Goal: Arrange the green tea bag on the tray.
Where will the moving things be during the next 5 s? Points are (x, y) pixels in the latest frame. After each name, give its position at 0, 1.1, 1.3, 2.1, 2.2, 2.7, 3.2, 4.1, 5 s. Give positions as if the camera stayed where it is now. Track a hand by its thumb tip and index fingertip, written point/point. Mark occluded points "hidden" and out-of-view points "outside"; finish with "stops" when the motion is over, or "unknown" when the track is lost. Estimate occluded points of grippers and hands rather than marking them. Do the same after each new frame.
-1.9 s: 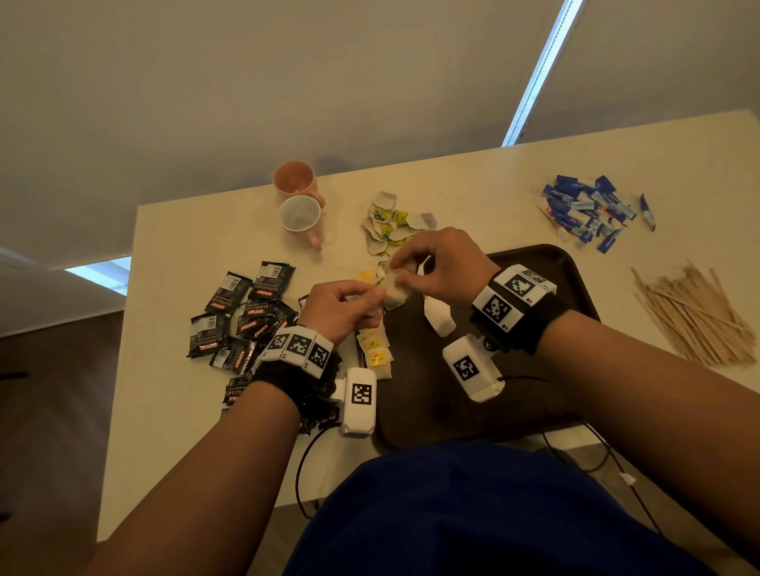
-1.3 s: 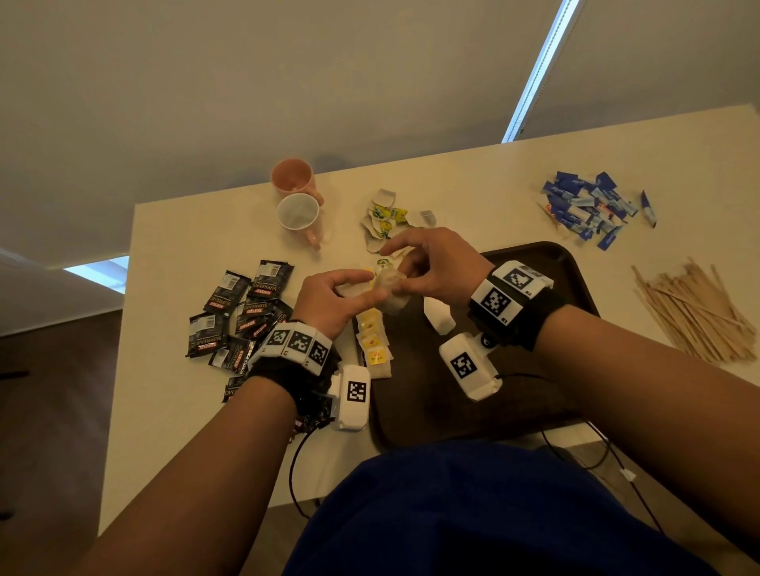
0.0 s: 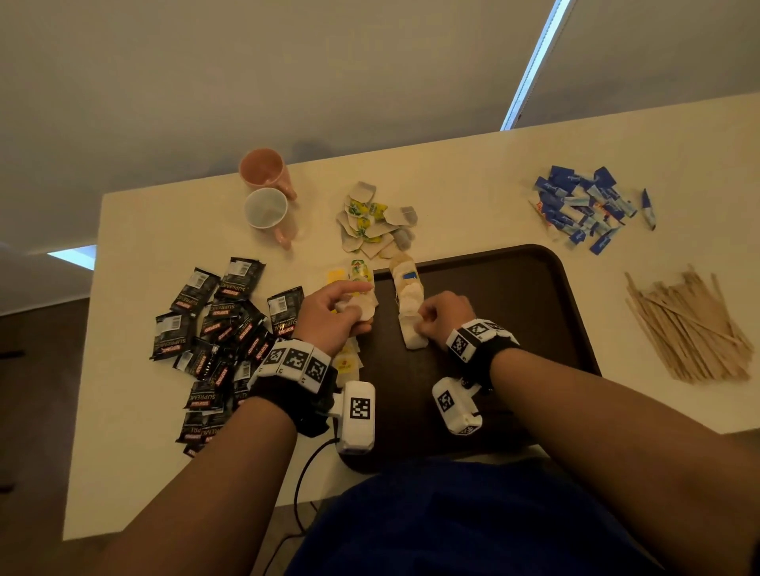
plain white tea bag: (360, 306) (391, 290) (414, 325) (422, 347) (421, 345) stops
tea bag with yellow tag: hidden hidden hidden hidden hidden hidden hidden (411, 196) (368, 290)
left hand: (360, 310)/(374, 286) (377, 298)/(378, 295) (364, 295)/(367, 292) (359, 293)/(363, 291) (360, 292)/(363, 290) (362, 282)/(367, 283) (357, 267)/(362, 268) (362, 260)/(367, 260) (359, 264)/(381, 264)
right hand: (416, 324)/(418, 322) (398, 290)/(399, 287) (422, 329)/(422, 325) (418, 352)/(429, 350) (415, 346)/(429, 346) (435, 252)/(440, 248) (393, 253)/(381, 217) (416, 192)/(416, 179) (361, 284)/(364, 256)

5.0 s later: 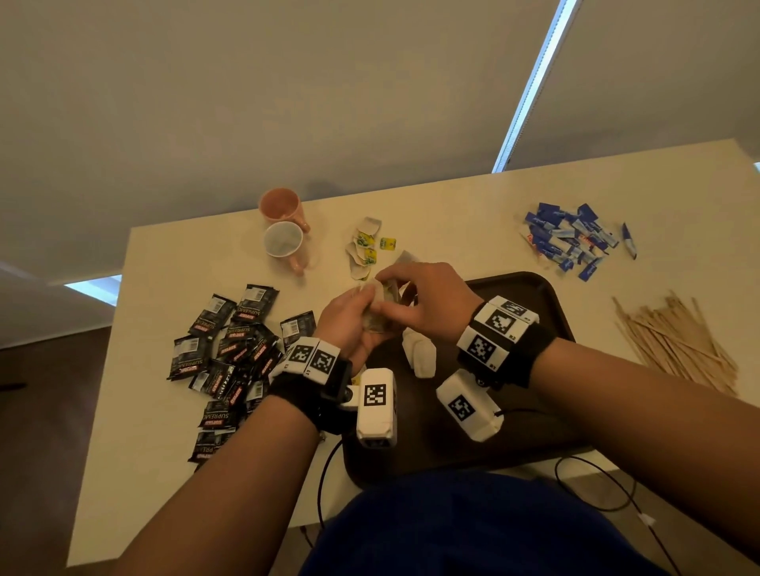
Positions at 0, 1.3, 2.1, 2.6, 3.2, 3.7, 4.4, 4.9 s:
tea bag with green tag: hidden (386, 307) (397, 290) (412, 289) (403, 255) (398, 245) (389, 241) (383, 241)
tea bag with yellow tag: (378, 309) (374, 321) (363, 309) (340, 277) (349, 247) (342, 245) (343, 239) (333, 235)
left hand: (369, 285)/(389, 286) (386, 290)/(397, 290) (363, 285)/(377, 290) (373, 265)/(375, 279) (385, 241)/(385, 241) (377, 239)/(380, 240) (379, 232)/(386, 239) (370, 225)/(379, 236)
right hand: (372, 301)/(373, 278) (395, 306)/(391, 295) (403, 282)/(402, 281) (415, 273)/(417, 273) (404, 238)/(404, 236) (405, 230)/(406, 234) (388, 256)/(388, 250) (394, 280)/(387, 283)

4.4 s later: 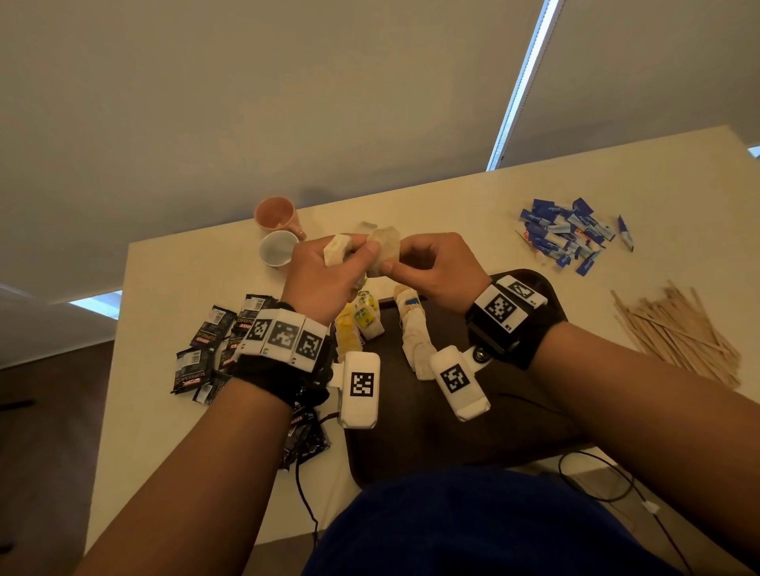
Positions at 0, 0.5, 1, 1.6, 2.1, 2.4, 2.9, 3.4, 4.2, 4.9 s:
tea bag with green tag: (384, 248) (377, 249) (381, 243) (385, 265) (392, 294) (387, 292) (382, 283) (370, 327) stops
tea bag with green tag: hidden hidden hidden hidden hidden hidden hidden hidden (304, 278) (338, 299)
tea bag with yellow tag: (337, 249) (327, 246) (324, 240) (330, 257) (346, 284) (338, 281) (322, 280) (303, 275) hidden hidden
left hand: (373, 240)/(380, 248) (363, 233)/(372, 245) (364, 230)/(367, 237) (369, 251)/(371, 256) (381, 280)/(382, 289) (378, 271)/(380, 279) (358, 269)/(367, 277) (335, 265)/(344, 272) (333, 267)/(341, 276) (333, 256)/(359, 269)
right hand: (383, 263)/(382, 257) (390, 287)/(383, 289) (391, 315)/(380, 314) (411, 271)/(404, 267) (386, 250)/(382, 244) (395, 268)/(387, 266) (388, 270)/(388, 269) (371, 323)/(375, 323) (373, 290)/(375, 291) (344, 281)/(344, 276)

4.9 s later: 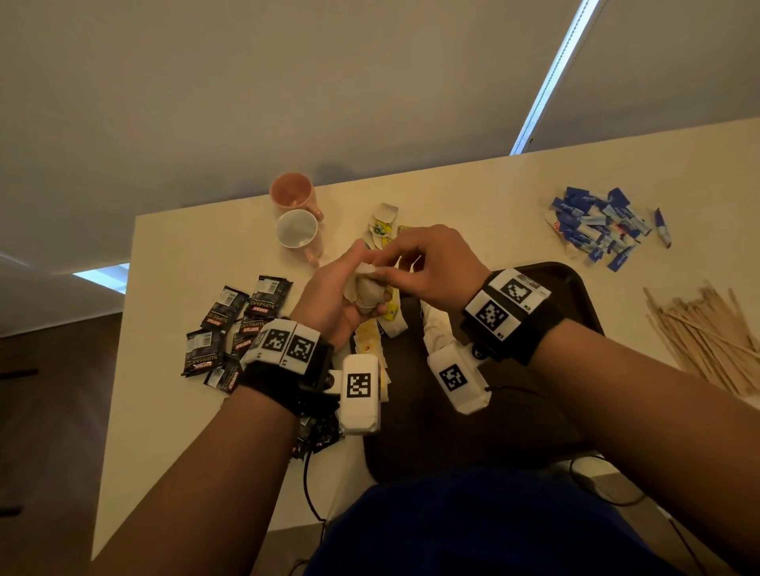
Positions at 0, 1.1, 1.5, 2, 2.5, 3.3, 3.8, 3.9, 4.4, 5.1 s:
tea bag with green tag: (366, 289) (409, 245) (406, 243) (415, 276) (415, 298) (405, 290) (391, 314) (398, 336) (392, 320) (390, 328)
left hand: (362, 242)/(389, 257) (389, 227)/(396, 230) (388, 222)/(394, 229) (396, 257)/(399, 258) (398, 277)/(401, 282) (391, 264)/(396, 273) (367, 268)/(369, 275) (365, 268)/(368, 275) (362, 273)/(367, 278) (361, 275)/(366, 279)
right hand: (373, 270)/(373, 264) (407, 285)/(396, 267) (402, 324)/(390, 310) (422, 259)/(420, 260) (413, 243)/(410, 237) (402, 268)/(407, 267) (400, 308)/(399, 300) (399, 332)/(395, 321) (393, 311)/(391, 306) (389, 326)/(400, 311)

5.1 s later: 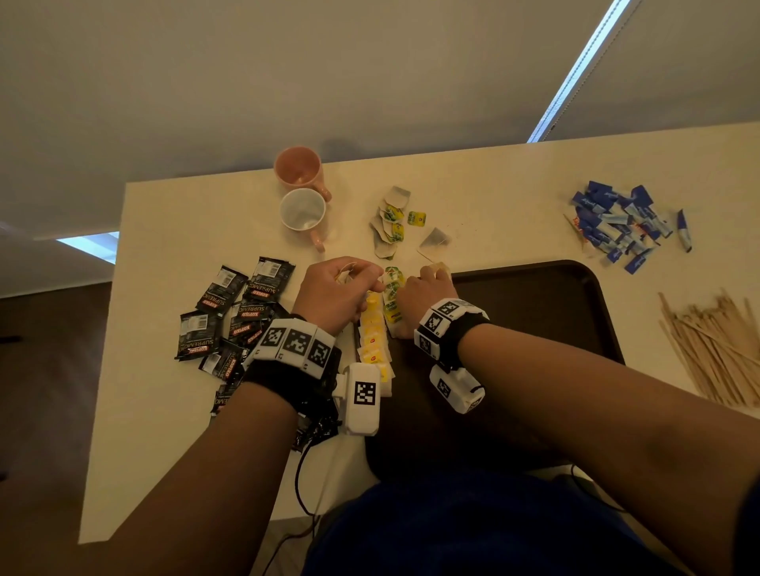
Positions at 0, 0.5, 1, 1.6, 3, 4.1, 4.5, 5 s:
tea bag with yellow tag: hidden (360, 292) (385, 282) (405, 289) (419, 296) (412, 305) (404, 377) (385, 395)
left hand: (374, 266)/(379, 271) (362, 260)/(377, 263) (377, 261)/(397, 257) (403, 289)/(406, 274) (390, 280)/(404, 280) (397, 291)/(400, 289) (363, 301)/(365, 294) (367, 320)/(374, 315)
right hand: (396, 318)/(408, 302) (397, 311)/(413, 293) (376, 305)/(385, 284) (407, 269)/(404, 274) (415, 281)/(411, 280) (405, 284)/(406, 272) (401, 355)/(401, 351) (384, 377)/(386, 370)

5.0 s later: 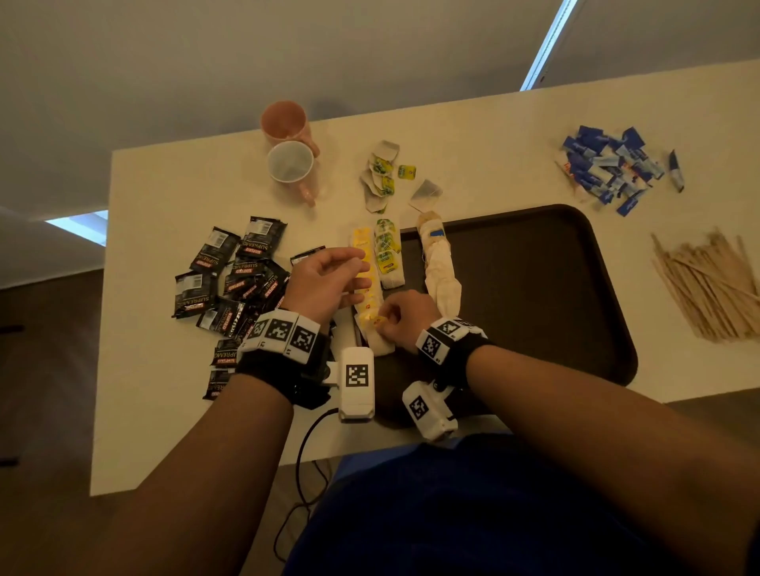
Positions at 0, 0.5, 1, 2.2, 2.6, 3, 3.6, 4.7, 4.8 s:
bunch of green-tagged tea bags: (381, 172) (381, 172) (381, 172) (381, 172) (381, 172) (375, 179) (401, 157) (458, 235) (455, 245)
left hand: (357, 259)/(363, 254) (354, 266)/(360, 261) (349, 264)/(356, 260) (367, 236)/(373, 231) (371, 207)/(378, 202) (364, 200)/(371, 193) (370, 200)/(378, 194) (449, 193)/(475, 203) (445, 199)/(467, 217)
right hand: (378, 323)/(381, 317) (377, 353)/(396, 348) (371, 365)/(394, 350) (419, 255)/(428, 267) (423, 166)/(418, 148) (380, 197)/(360, 164) (399, 148)/(402, 148) (446, 238)/(443, 204) (449, 233)/(443, 200)

